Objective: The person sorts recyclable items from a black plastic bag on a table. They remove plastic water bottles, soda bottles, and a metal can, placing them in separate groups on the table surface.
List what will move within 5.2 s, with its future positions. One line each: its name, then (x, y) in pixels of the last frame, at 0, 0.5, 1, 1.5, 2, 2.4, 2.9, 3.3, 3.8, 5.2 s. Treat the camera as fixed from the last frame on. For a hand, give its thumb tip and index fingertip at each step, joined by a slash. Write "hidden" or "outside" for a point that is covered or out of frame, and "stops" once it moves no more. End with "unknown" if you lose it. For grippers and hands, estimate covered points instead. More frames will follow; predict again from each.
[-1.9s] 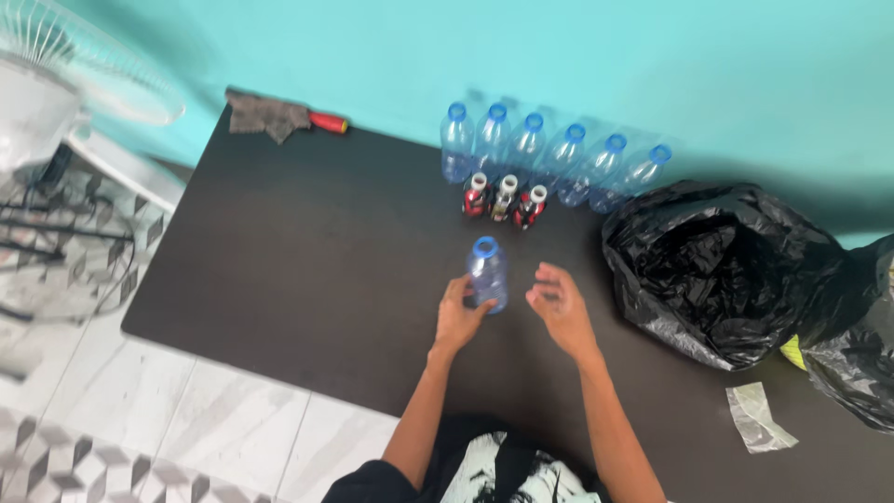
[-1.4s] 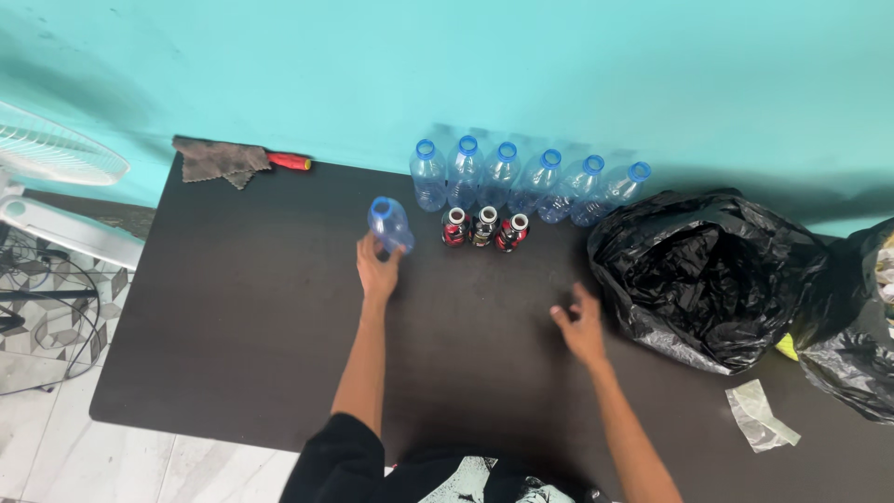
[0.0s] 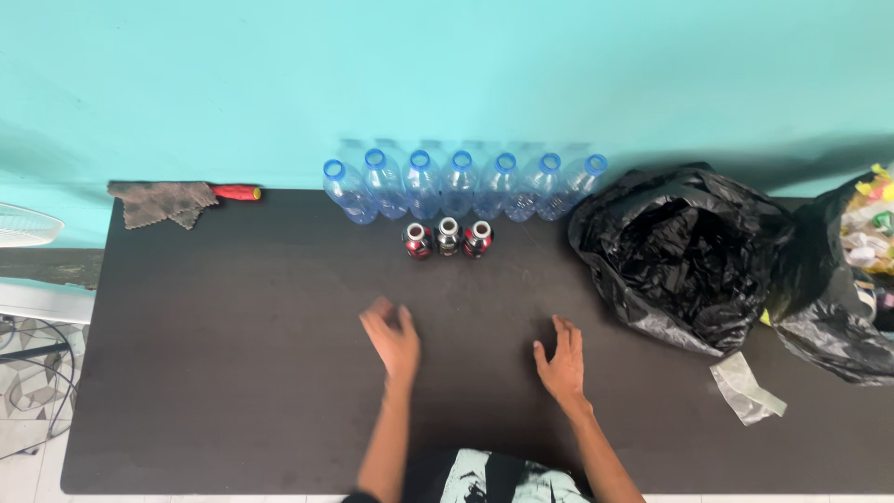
clear Sprite bottle with green label: hidden hidden outside outside outside outside outside (769, 330) (655, 318) (511, 230)
left hand: (404, 312)/(386, 304) (507, 358)/(509, 355) (569, 382)/(569, 378) (674, 372)/(673, 369) (723, 392)/(722, 387) (726, 382)/(725, 376) (797, 383)/(789, 370) (781, 352)/(747, 313) (660, 340)/(632, 304) (510, 335)/(503, 323)
right hand: (536, 343)/(556, 316) (567, 374)/(577, 357) (684, 377)/(699, 367) (828, 398)/(850, 387) outside outside outside (800, 365)/(776, 343) (659, 343)/(668, 299) (508, 243)/(522, 207)

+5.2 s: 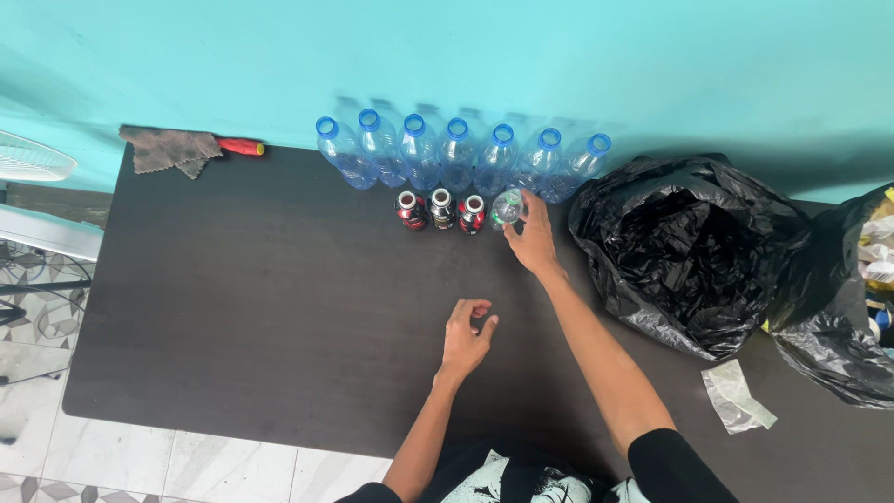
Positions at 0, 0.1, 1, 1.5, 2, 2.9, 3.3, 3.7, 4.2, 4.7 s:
clear Sprite bottle with green label: (507, 210) (507, 209) (495, 187) stops
left hand: (494, 318)/(489, 305) (493, 316)/(488, 304) (556, 347)/(554, 336) (660, 363)/(657, 351) (750, 374)/(735, 356) (794, 330)/(757, 316) (800, 329)/(759, 315) (801, 331)/(759, 318) outside (870, 387)/(888, 350)
right hand: (505, 224)/(523, 187) (506, 227)/(526, 187) (602, 334)/(622, 313) (807, 358)/(831, 345) (864, 320)/(852, 303) (879, 306)/outside outside outside outside outside

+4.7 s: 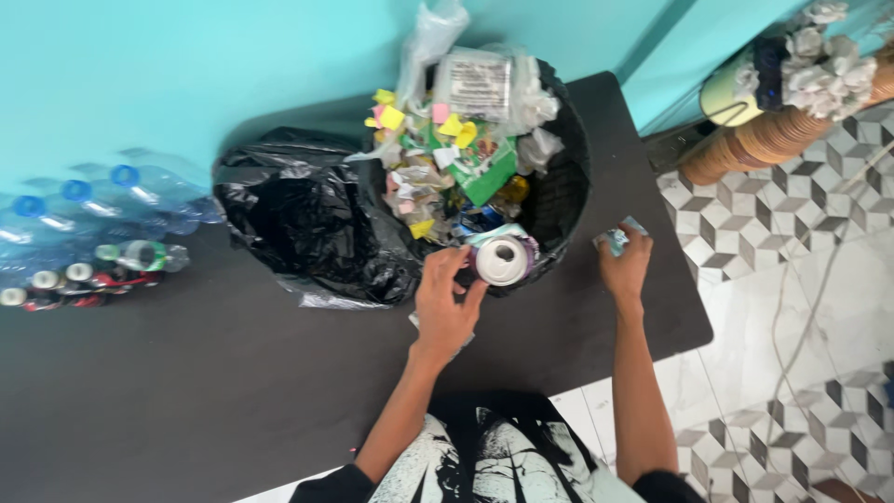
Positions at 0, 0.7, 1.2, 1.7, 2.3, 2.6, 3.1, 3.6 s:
crushed purple metal can: (500, 257) (426, 286) (366, 313) (335, 322) (247, 355) (224, 360) (164, 352) (155, 341)
clear plastic label with round blue logo: (620, 236) (474, 296) (458, 295) (468, 289) stops
left hand: (486, 281)/(467, 246) (425, 311)/(385, 287) (369, 339)/(333, 315) (319, 356)/(291, 330) (227, 369)/(221, 354) (201, 376)/(199, 361) (154, 371)/(162, 366) (141, 366)/(136, 368)
right hand: (604, 239)/(622, 222) (478, 300)/(481, 293) (437, 336)/(440, 310) (383, 334)/(384, 320) (258, 366)/(263, 346) (237, 365)/(242, 358) (251, 373)/(265, 357) (275, 378)/(283, 353)

